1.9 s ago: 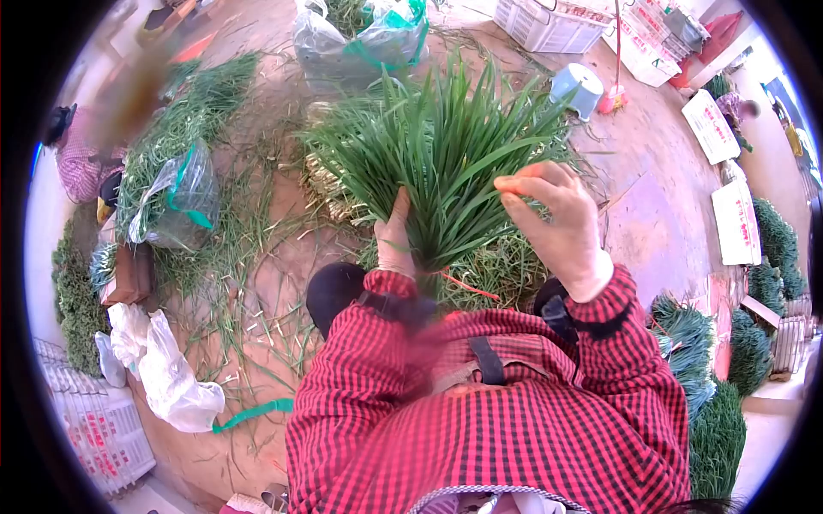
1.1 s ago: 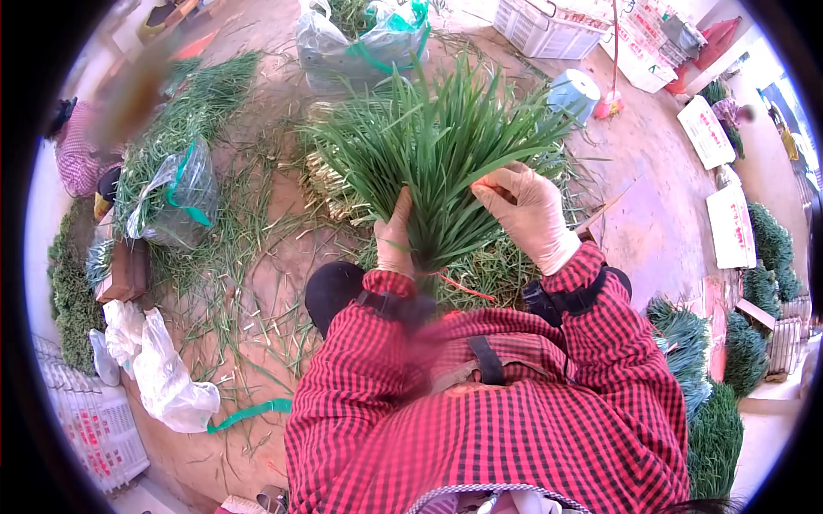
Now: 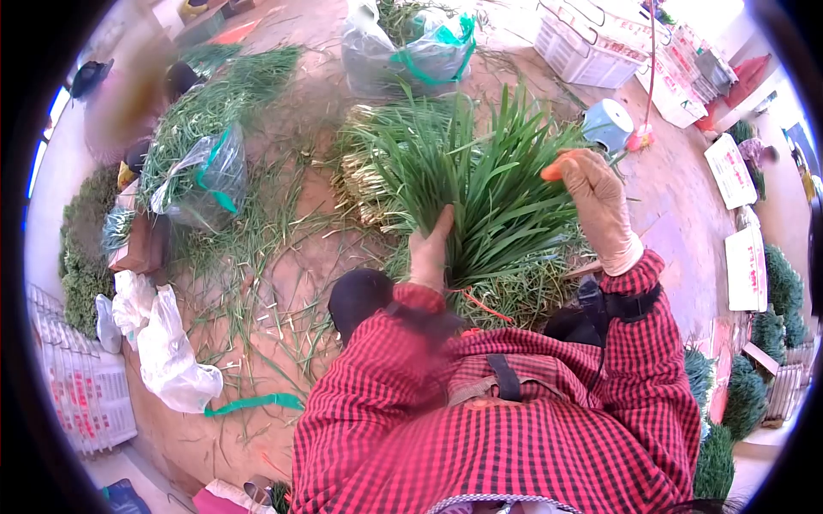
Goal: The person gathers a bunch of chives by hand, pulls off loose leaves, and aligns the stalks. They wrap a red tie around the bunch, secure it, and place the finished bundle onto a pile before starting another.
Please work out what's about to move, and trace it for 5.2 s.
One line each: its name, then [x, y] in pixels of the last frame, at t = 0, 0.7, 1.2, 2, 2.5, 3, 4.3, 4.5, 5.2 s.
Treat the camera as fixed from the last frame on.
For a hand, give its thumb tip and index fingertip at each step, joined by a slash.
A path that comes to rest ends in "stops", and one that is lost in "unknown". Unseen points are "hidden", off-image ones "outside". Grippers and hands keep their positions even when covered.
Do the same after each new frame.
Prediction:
chive bundle tied with red band: [478, 206] [456, 194] [459, 191] [476, 205] [478, 207] [481, 216] [470, 205] [488, 202] [471, 270]
left hand: [446, 207]/[446, 207] [422, 207]/[429, 205] [424, 207]/[431, 207] [447, 214]/[449, 209] [455, 216]/[456, 213] [465, 223]/[464, 219] [438, 212]/[455, 204] [472, 230]/[486, 227] [428, 222]/[448, 221]
right hand: [558, 175]/[555, 173] [589, 200]/[579, 194] [533, 174]/[528, 154] [500, 116]/[482, 92] [496, 112]/[492, 106] [489, 151]/[483, 148] [512, 301]/[529, 261] [503, 272]/[499, 242] [515, 210]/[488, 191]

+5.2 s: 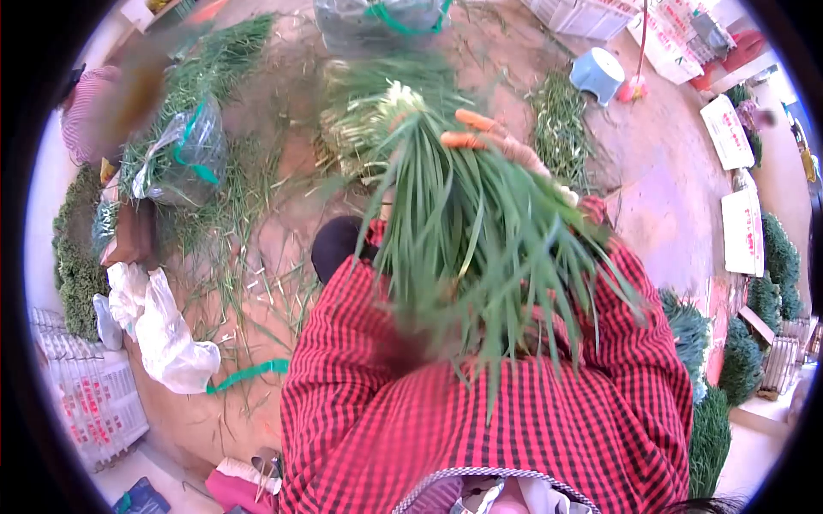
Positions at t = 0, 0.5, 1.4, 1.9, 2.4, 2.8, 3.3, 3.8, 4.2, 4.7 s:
chive bundle tied with red band: [450, 212] [418, 165] [412, 172] [404, 177] [397, 186] [390, 163] [387, 158] [401, 162] [451, 154] [637, 238]
left hand: [405, 165]/[426, 164] [364, 154]/[381, 137] [362, 163]/[380, 142] [337, 174]/[359, 140] [329, 183]/[360, 147] [334, 168]/[354, 151] [330, 171]/[353, 151] [336, 172]/[363, 154] [519, 199]/[518, 164] [662, 287]/[673, 249]
right hand: [490, 143]/[462, 127] [650, 147]/[636, 132] [548, 257]/[532, 228] [640, 212]/[628, 213] [653, 188]/[645, 167] [599, 200]/[588, 186] [548, 224]/[545, 249] [606, 183]/[600, 179] [638, 230]/[643, 171] [692, 297]/[703, 274]

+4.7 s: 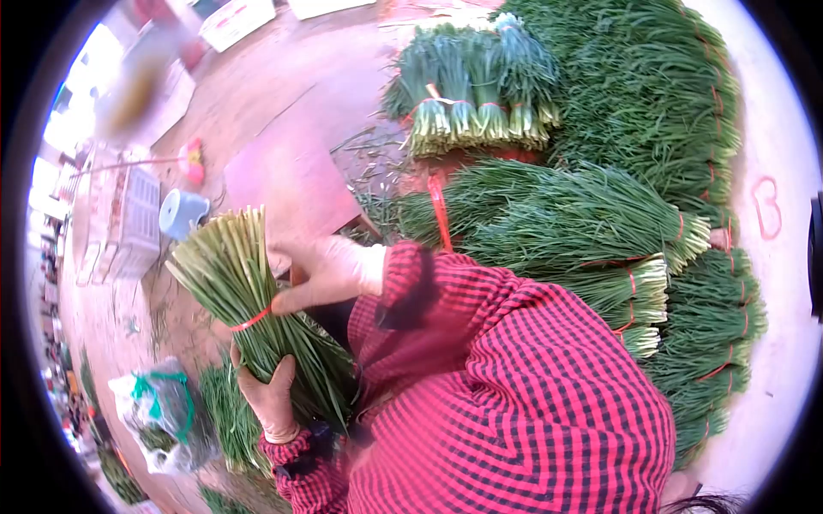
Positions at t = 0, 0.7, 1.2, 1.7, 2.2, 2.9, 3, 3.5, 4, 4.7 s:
chive bundle tied with red band: [267, 328] [602, 191] [549, 222] [549, 222] hidden hidden hidden hidden hidden hidden
red tie strip: hidden hidden hidden [461, 213] [398, 132] hidden hidden hidden hidden hidden
left hand: [289, 360]/[249, 331] [262, 329]/[260, 319] [287, 382]/[290, 375] [299, 395]/[304, 395] [293, 390]/[298, 388] [303, 448]/[305, 445] [314, 443]/[317, 440] [321, 479]/[330, 468] [293, 486]/[299, 488] [294, 473]/[296, 476]
right hand: [284, 313]/[263, 248] [688, 143]/[678, 150] [581, 162]/[577, 146] [448, 216]/[452, 219] [375, 152]/[374, 149] [228, 358]/[229, 360] [254, 392]/[255, 393] [255, 463]/[244, 469] [241, 437]/[238, 428] [278, 469]/[274, 477]

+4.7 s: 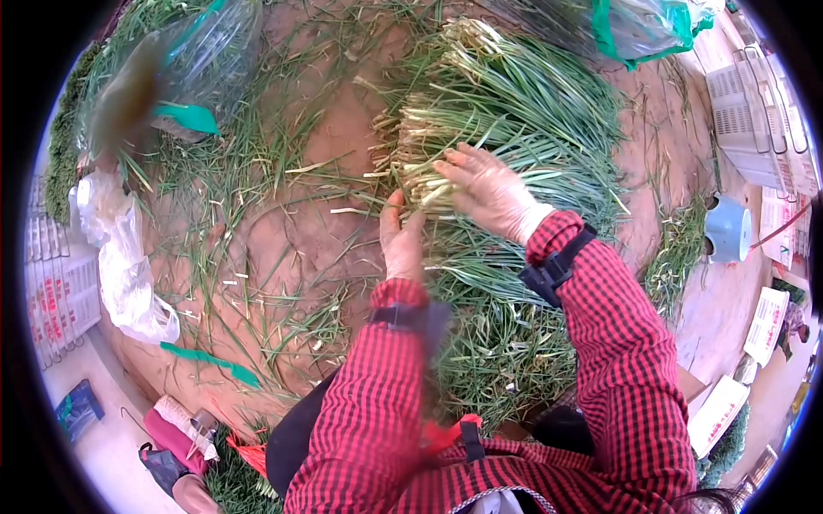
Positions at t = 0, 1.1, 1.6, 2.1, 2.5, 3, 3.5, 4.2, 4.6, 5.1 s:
untied bunch of chives: [495, 186] [643, 215] [678, 268] [667, 472] [655, 440] [608, 389] [612, 389] [623, 452] outside outside
left hand: [421, 213]/[405, 190] [499, 210]/[494, 192] [580, 262]/[571, 237] outside/[740, 470] [701, 470]/[703, 458] [634, 404]/[636, 411] [655, 429]/[647, 435] outside outside outside
right hand: [458, 200]/[442, 163] [693, 196]/[705, 162] [731, 273]/[749, 240] outside/[738, 478] [625, 513]/[703, 452] [611, 392]/[619, 374] [625, 411]/[635, 398] outside outside outside

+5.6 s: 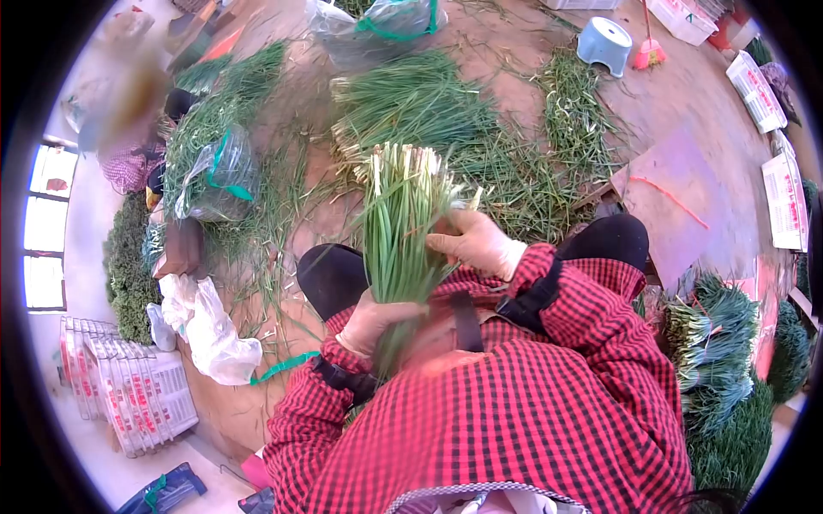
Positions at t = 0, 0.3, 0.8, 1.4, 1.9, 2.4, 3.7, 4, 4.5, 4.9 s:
untied bunch of chives: [403, 244] [417, 252] [423, 262] [431, 267] [424, 256] [398, 259] [420, 263] [421, 261] [426, 265] [406, 257]
left hand: [420, 309]/[423, 281] [424, 315]/[433, 290] [420, 321]/[432, 303] [417, 340]/[436, 301] [403, 334]/[421, 289] [375, 338]/[389, 299] [395, 342]/[407, 301] [402, 333]/[408, 298] [405, 335]/[414, 297] [384, 322]/[385, 287]
right hand: [428, 240]/[433, 234] [471, 172]/[461, 172] [474, 239]/[444, 203] [452, 195]/[444, 192] [498, 190]/[486, 185] [563, 160]/[565, 132] [519, 173]/[515, 163] [464, 220]/[463, 189] [467, 226]/[465, 216] [512, 179]/[515, 158]

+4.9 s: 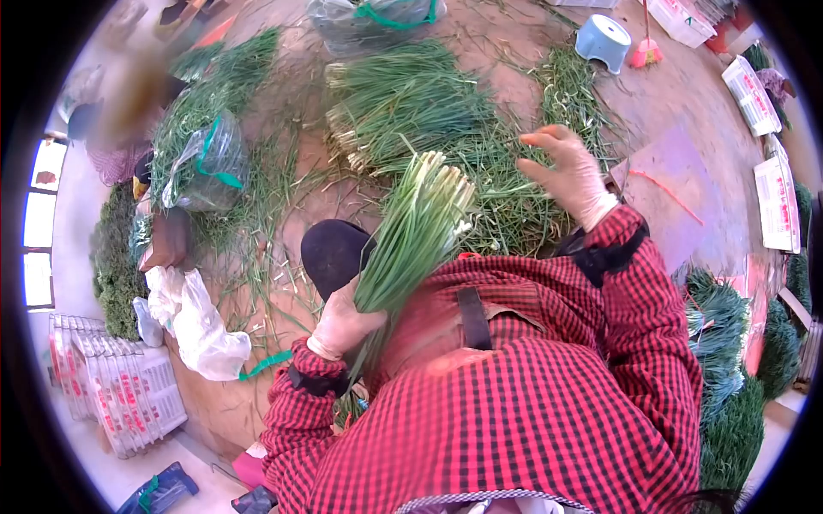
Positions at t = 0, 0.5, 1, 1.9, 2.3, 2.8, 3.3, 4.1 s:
untied bunch of chives: [409, 244] [413, 238] [394, 238] [380, 257] [381, 268] [381, 283] stops
left hand: [386, 313]/[386, 276] [388, 302]/[384, 258] [351, 281]/[361, 236] [333, 296]/[346, 257] [334, 299]/[354, 262] [335, 304]/[344, 274] [338, 306]/[347, 278] [337, 303]/[352, 276]
right hand: [523, 165]/[526, 144] [469, 209]/[460, 197] [458, 210]/[456, 170] [537, 186]/[539, 180] [399, 250]/[404, 239] [515, 225]/[522, 227] [421, 259]/[415, 249] [415, 252]/[419, 249]

